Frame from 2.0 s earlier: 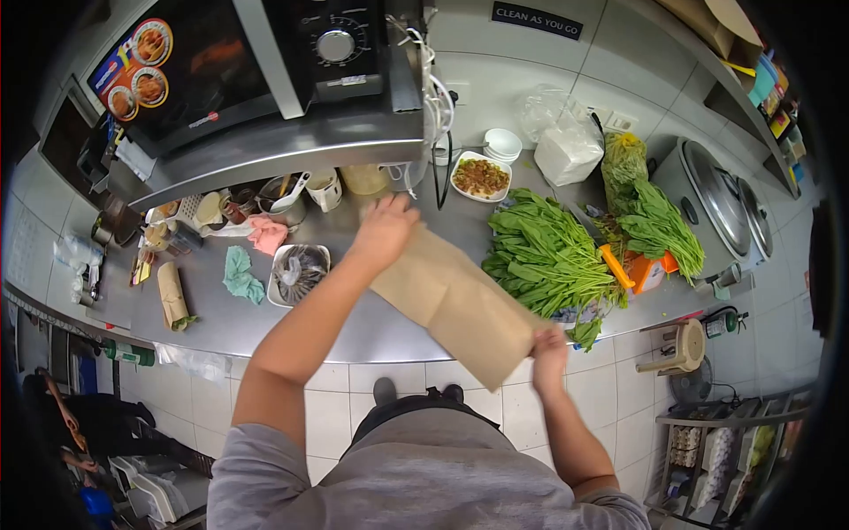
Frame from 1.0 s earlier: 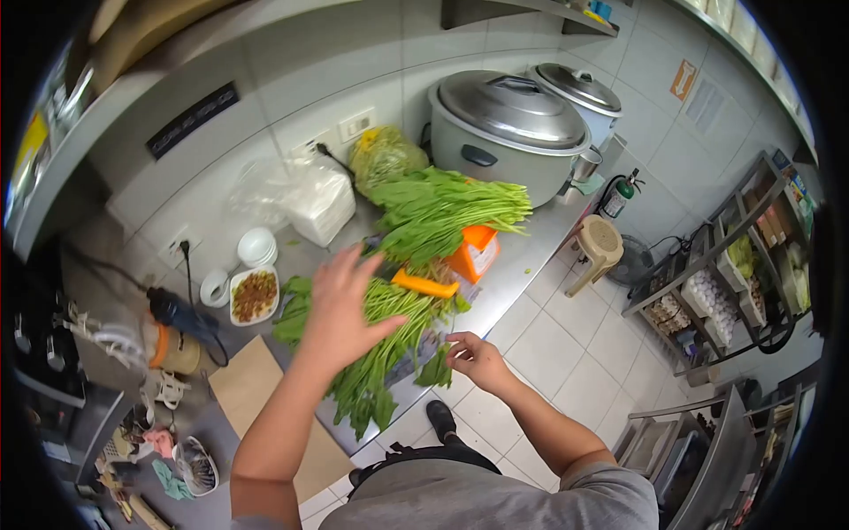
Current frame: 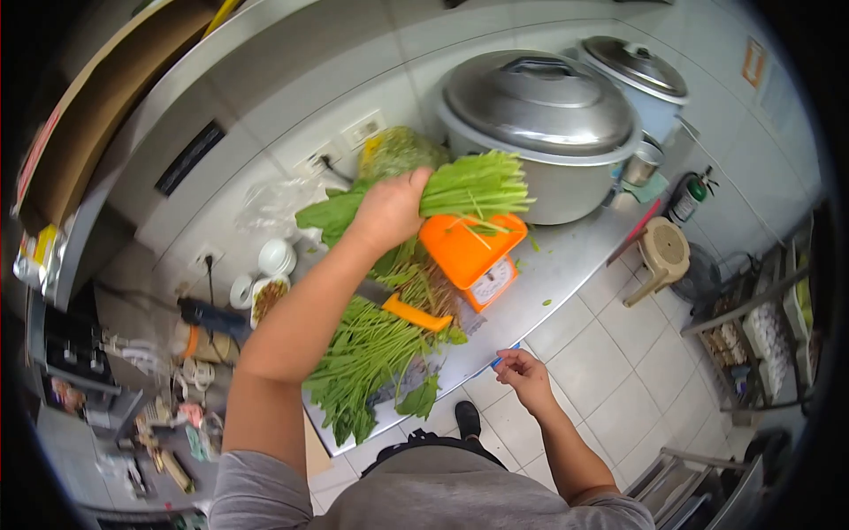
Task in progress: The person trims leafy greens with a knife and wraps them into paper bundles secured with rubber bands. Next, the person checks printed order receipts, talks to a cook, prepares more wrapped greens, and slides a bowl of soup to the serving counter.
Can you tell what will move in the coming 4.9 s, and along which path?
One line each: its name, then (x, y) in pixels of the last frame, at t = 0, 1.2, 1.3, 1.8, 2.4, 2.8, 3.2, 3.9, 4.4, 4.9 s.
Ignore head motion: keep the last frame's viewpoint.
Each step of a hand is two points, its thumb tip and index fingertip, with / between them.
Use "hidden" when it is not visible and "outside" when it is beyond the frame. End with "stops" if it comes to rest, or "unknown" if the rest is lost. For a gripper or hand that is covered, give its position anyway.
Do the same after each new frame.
bunch of leafy greens: (414, 201) (261, 427) (265, 424) (253, 431) (269, 421) (272, 418) (272, 419) (244, 422) (271, 404) (257, 405)
orange-handled knife: (391, 302) (391, 302) (391, 302) (391, 302) (367, 307) (254, 432) (252, 434) (246, 430) (504, 351) (467, 307)
left hand: (421, 206)/(428, 176) (257, 430)/(254, 413) (262, 428)/(261, 412) (267, 450)/(240, 411) (266, 439)/(251, 412) (267, 431)/(261, 416) (270, 430)/(264, 416) (231, 429)/(228, 412) (248, 395)/(242, 377) (238, 395)/(237, 374)
right hand: (499, 370)/(498, 356) (353, 313)/(345, 306) (279, 383)/(268, 378) (242, 420)/(235, 416) (380, 317)/(380, 303) (285, 475)/(272, 452) (282, 473)/(272, 450) (291, 472)/(283, 450) (510, 401)/(526, 373) (474, 331)/(483, 307)

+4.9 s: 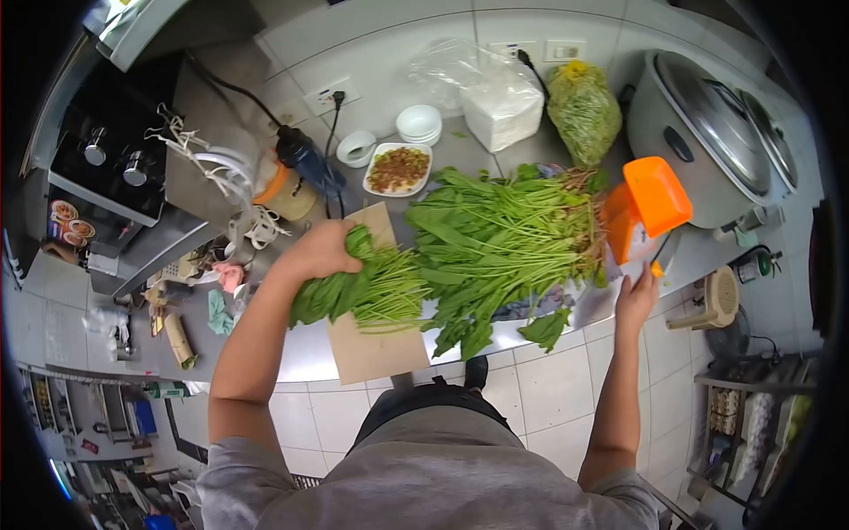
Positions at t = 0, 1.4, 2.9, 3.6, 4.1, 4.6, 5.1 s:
brown paper sheet: (371, 298) (354, 299) (323, 282) (352, 280) (355, 295) stops
bunch of leafy greens: (361, 284) (333, 282) (347, 295) (327, 307) (313, 316) hidden hidden
left hand: (356, 264)/(358, 236) (348, 275)/(352, 254) (355, 268)/(352, 260) (334, 245)/(335, 245) (339, 264)/(351, 249) (311, 310)/(303, 295) (323, 339)/(331, 318)
right hand: (628, 280)/(645, 262) (365, 330)/(373, 327) (325, 334)/(314, 319) (333, 274)/(333, 273) (328, 315)/(339, 315) (329, 304)/(339, 304) (352, 339)/(344, 305)

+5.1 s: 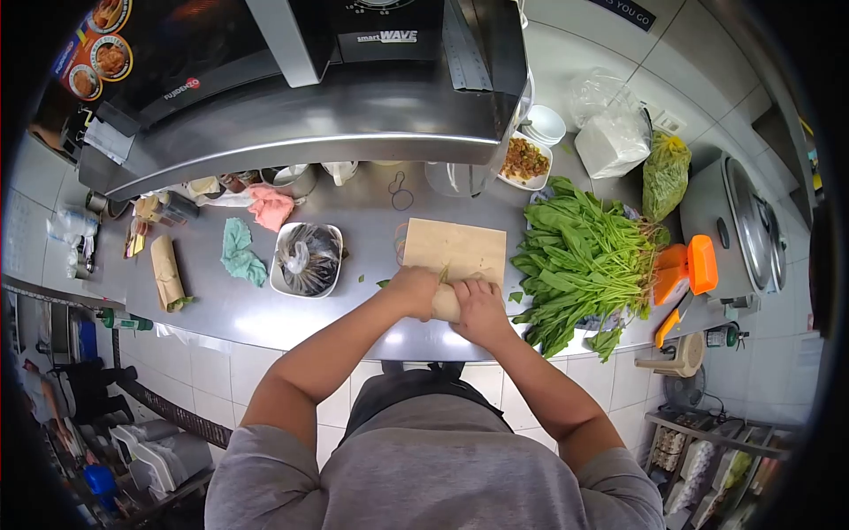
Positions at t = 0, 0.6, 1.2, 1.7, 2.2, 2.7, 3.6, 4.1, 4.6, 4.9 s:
brown paper sheet: (451, 272) (455, 264) (454, 269) (435, 275) (363, 314) (392, 275) (424, 284) (404, 322) (194, 380) (208, 308)
bunch of leafy greens: hidden (400, 242) (388, 247) (369, 233) (311, 262) (383, 268) (402, 243) (326, 333) (139, 382) (149, 285)
rubber band: hidden hidden hidden hidden (409, 241) (459, 234) hidden hidden hidden hidden
left hand: (420, 317)/(428, 294) (450, 276)/(455, 266) (443, 279)/(455, 268) (419, 279)/(446, 270) (363, 323)/(352, 294) (382, 304)/(349, 252) (387, 326)/(344, 274) (374, 366)/(367, 361) (145, 424)/(151, 409) (164, 442)/(171, 429)
right hand: (452, 322)/(455, 283) (448, 312)/(461, 281) (444, 300)/(461, 278) (435, 321)/(434, 292) (409, 235)/(420, 230) (459, 236)/(466, 226) (393, 303)/(406, 254) (370, 339)/(375, 305) (167, 421)/(145, 375) (163, 315)/(171, 280)

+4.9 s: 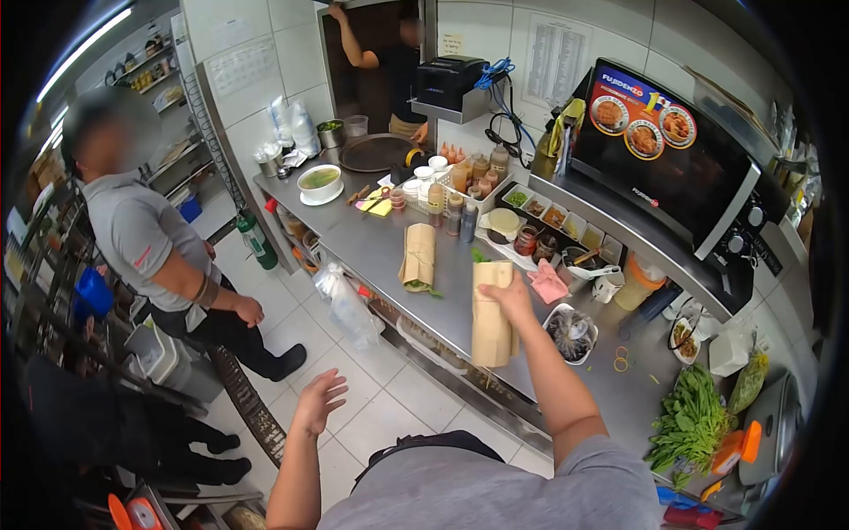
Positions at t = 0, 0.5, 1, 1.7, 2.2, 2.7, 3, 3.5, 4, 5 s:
brown paper sheet: (494, 314) (460, 258) stops
left hand: (331, 376)/(337, 371) (316, 305)/(321, 305) (304, 290)/(307, 297) (310, 220)/(315, 224) (273, 220)/(278, 224) (279, 241)/(282, 246) (291, 291)/(285, 296) (313, 285)/(309, 288) (282, 328)/(279, 335) (290, 322)/(289, 324)
right hand: (481, 288)/(501, 272) (504, 205)/(513, 196) (527, 201)/(531, 203) (467, 177)/(468, 176) (315, 156)/(318, 156) (317, 166)/(315, 159) (423, 178)/(425, 177) (540, 203)/(547, 212) (540, 203)/(543, 207) (551, 204)/(553, 203)

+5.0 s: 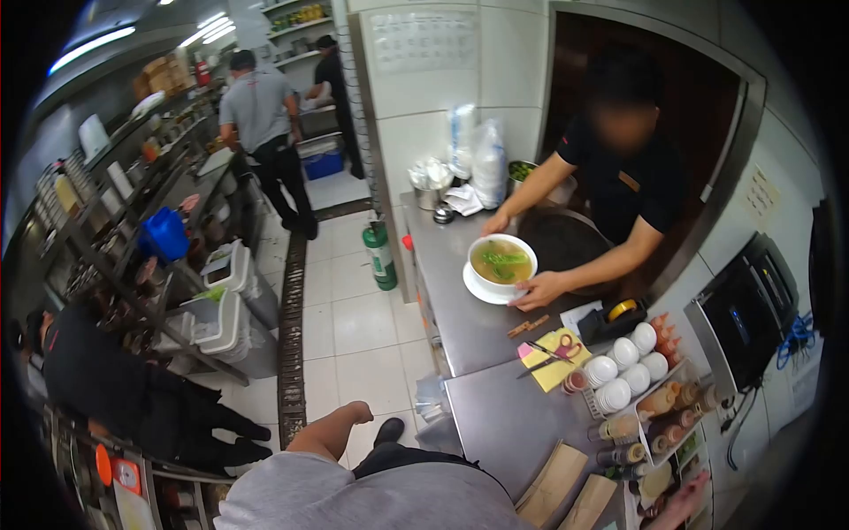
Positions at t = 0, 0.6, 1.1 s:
left hand: (364, 422)/(363, 420) (363, 371)/(368, 369) (332, 361)/(331, 365)
right hand: (704, 478)/(707, 471) (546, 223)/(546, 222) (528, 257)/(528, 253)

